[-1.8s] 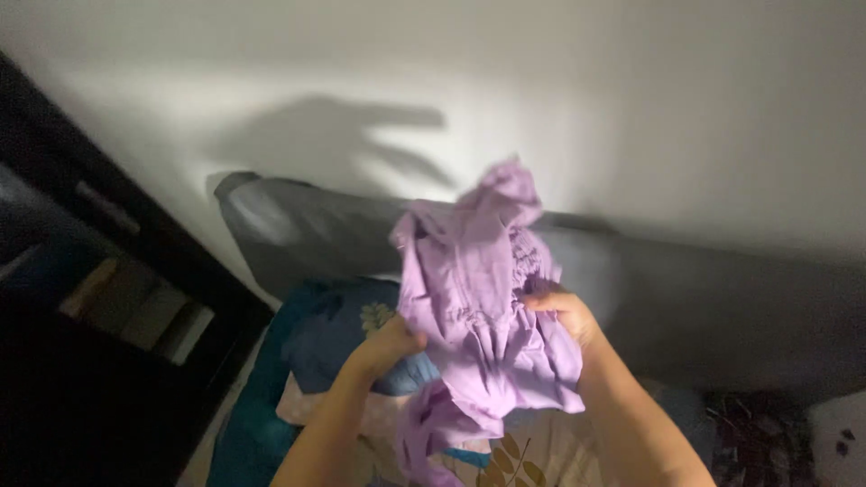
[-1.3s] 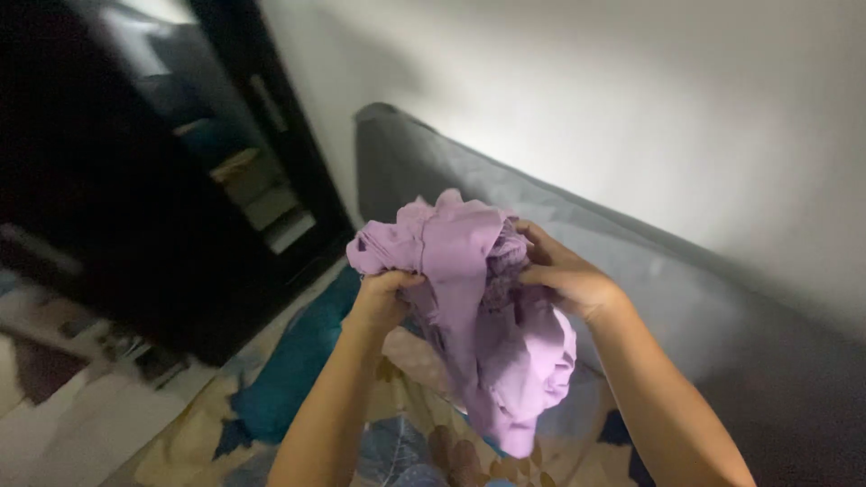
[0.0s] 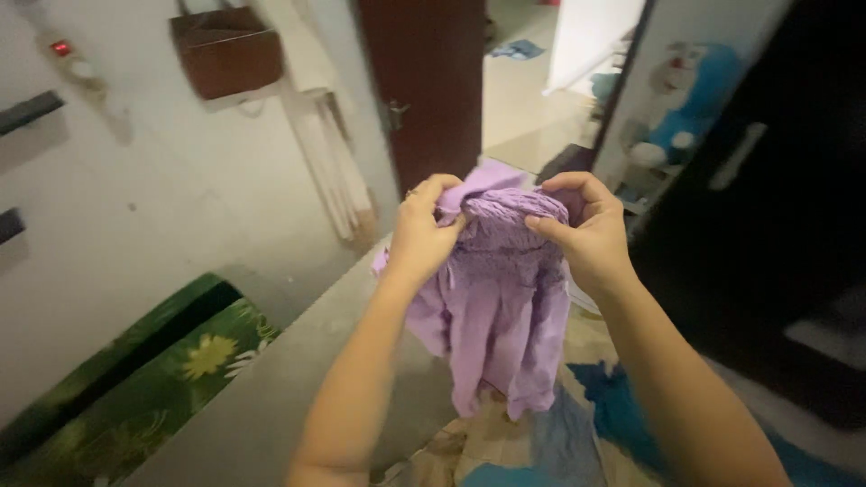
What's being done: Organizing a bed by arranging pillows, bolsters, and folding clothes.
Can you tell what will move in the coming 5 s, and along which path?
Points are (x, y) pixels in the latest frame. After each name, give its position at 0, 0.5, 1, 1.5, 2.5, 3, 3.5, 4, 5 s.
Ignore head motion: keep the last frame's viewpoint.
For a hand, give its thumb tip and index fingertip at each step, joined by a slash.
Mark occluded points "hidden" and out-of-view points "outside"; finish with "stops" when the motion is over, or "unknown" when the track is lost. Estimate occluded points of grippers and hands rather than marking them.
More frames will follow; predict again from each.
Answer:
lilac garment: (490, 291) (403, 220) (381, 170) (369, 124) (237, 70) (202, 59) (181, 31) (187, 47) hidden
left hand: (471, 216)/(458, 184) (367, 133)/(341, 114) (322, 79)/(291, 67) (306, 75)/(285, 48) (190, 22)/(185, 19) outside outside (138, 7)/(132, 0) (122, 235)/(113, 242)
right hand: (530, 223)/(547, 187) (434, 173)/(431, 143) (387, 157)/(363, 136) (348, 62)/(343, 57) (214, 27)/(206, 21) (181, 13)/outside outside outside (98, 231)/(74, 226)

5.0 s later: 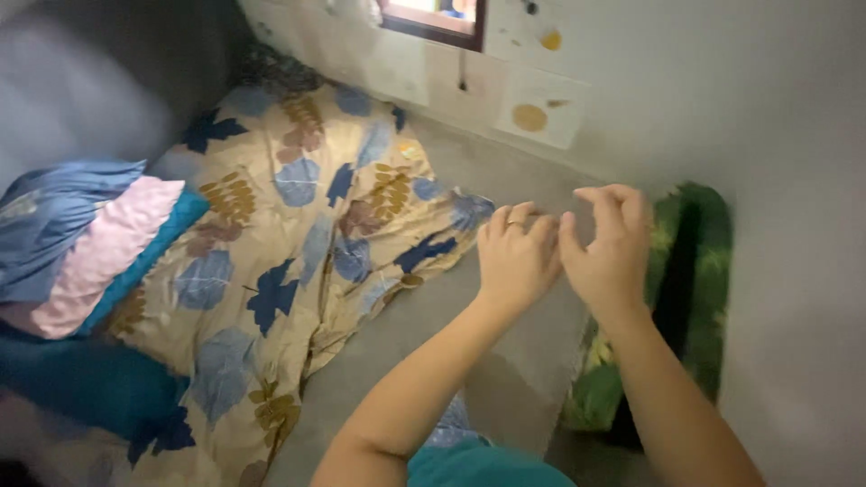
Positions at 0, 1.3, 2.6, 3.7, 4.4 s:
orange, white and green sachet: (409, 150) (409, 150) (409, 150) (400, 164) (373, 128)
left hand: (561, 242)/(553, 224) outside (396, 98)/(382, 98) (409, 158)/(398, 160) (381, 138)/(379, 143)
right hand: (570, 216)/(583, 191) outside (398, 81)/(395, 78) (403, 173)/(400, 172) (376, 129)/(372, 133)

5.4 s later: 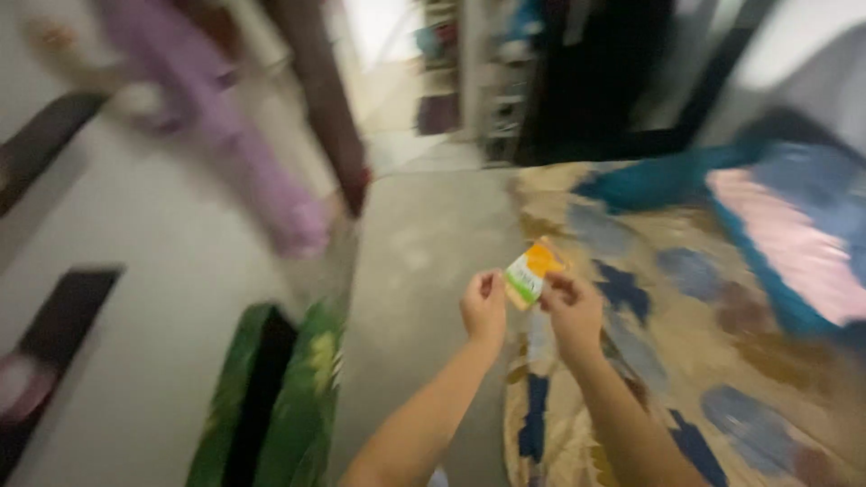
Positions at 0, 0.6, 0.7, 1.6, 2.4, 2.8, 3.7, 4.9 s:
orange, white and green sachet: (533, 273) (203, 269) (171, 279) (118, 303) (130, 320) stops
left hand: (498, 276)/(502, 279) (186, 292)/(164, 289) (162, 304)/(136, 299) (157, 312)/(106, 306) (316, 239)/(303, 216) (495, 248)/(502, 217) outside (809, 366)/(827, 354)
right hand: (545, 290)/(548, 276) (213, 276)/(215, 245) (184, 286)/(182, 254) (123, 299)/(139, 270) (314, 222)/(322, 205) (507, 242)/(523, 228) outside (827, 397)/(842, 392)

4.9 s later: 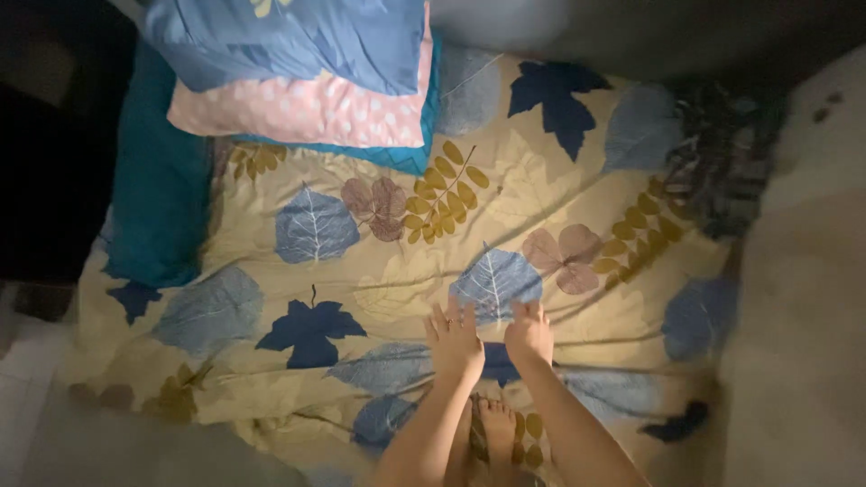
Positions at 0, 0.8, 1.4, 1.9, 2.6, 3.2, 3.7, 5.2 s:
small clear jar with red contents: (487, 292) (485, 303) (470, 295) (427, 315) outside hidden hidden hidden
left hand: (474, 334)/(466, 301) (469, 342)/(460, 319) (466, 312)/(446, 283) (420, 360)/(388, 328) outside unknown
right hand: (513, 325)/(513, 300) (481, 316)/(473, 305) (459, 297)/(462, 269) (410, 320)/(410, 284) outside unknown

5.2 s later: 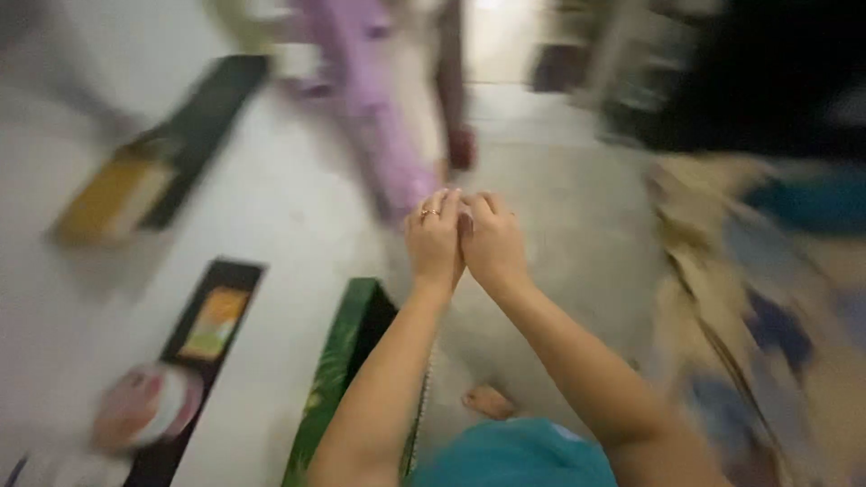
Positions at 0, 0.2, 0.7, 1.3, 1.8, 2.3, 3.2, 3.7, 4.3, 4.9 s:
left hand: (457, 217)/(455, 191) (619, 279)/(625, 257) outside outside outside outside outside outside outside unknown
right hand: (464, 216)/(463, 200) (632, 287)/(640, 268) outside outside outside outside outside outside outside unknown

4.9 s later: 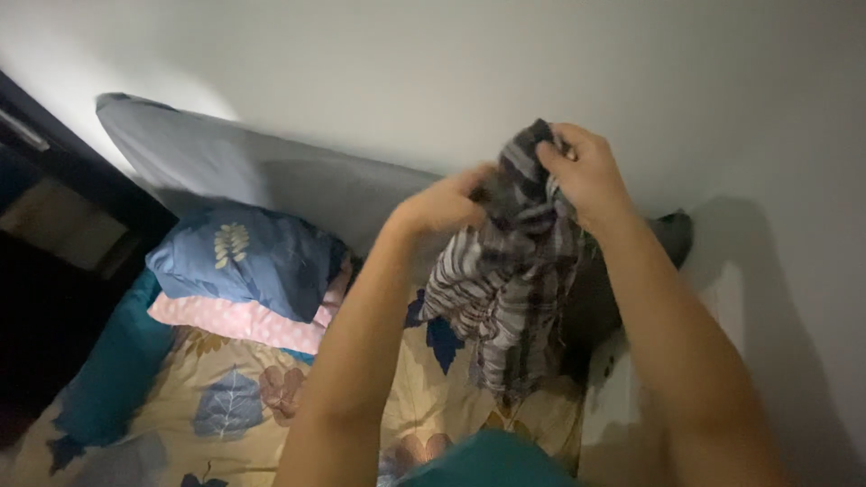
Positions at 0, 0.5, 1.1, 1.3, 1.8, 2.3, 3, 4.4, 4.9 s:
dark plaid cloth: (511, 264) (467, 245) (435, 275) (460, 291) (450, 278) (448, 277) (432, 285) (408, 278) (342, 231)
left hand: (479, 217)/(505, 174) (424, 89)/(423, 83) (188, 174)/(174, 148) (293, 156)/(278, 144) (423, 187)/(423, 172) (350, 157)/(340, 175) (405, 175)/(407, 168) (350, 154)/(364, 163) (138, 111)/(151, 115)
right hand: (537, 146)/(535, 141) (492, 302)/(491, 261) (606, 217)/(601, 194) (569, 196)/(570, 183) (474, 262)/(489, 248) (568, 148)/(559, 148) (419, 200)/(413, 198) (386, 219)/(406, 183) (488, 214)/(486, 198)

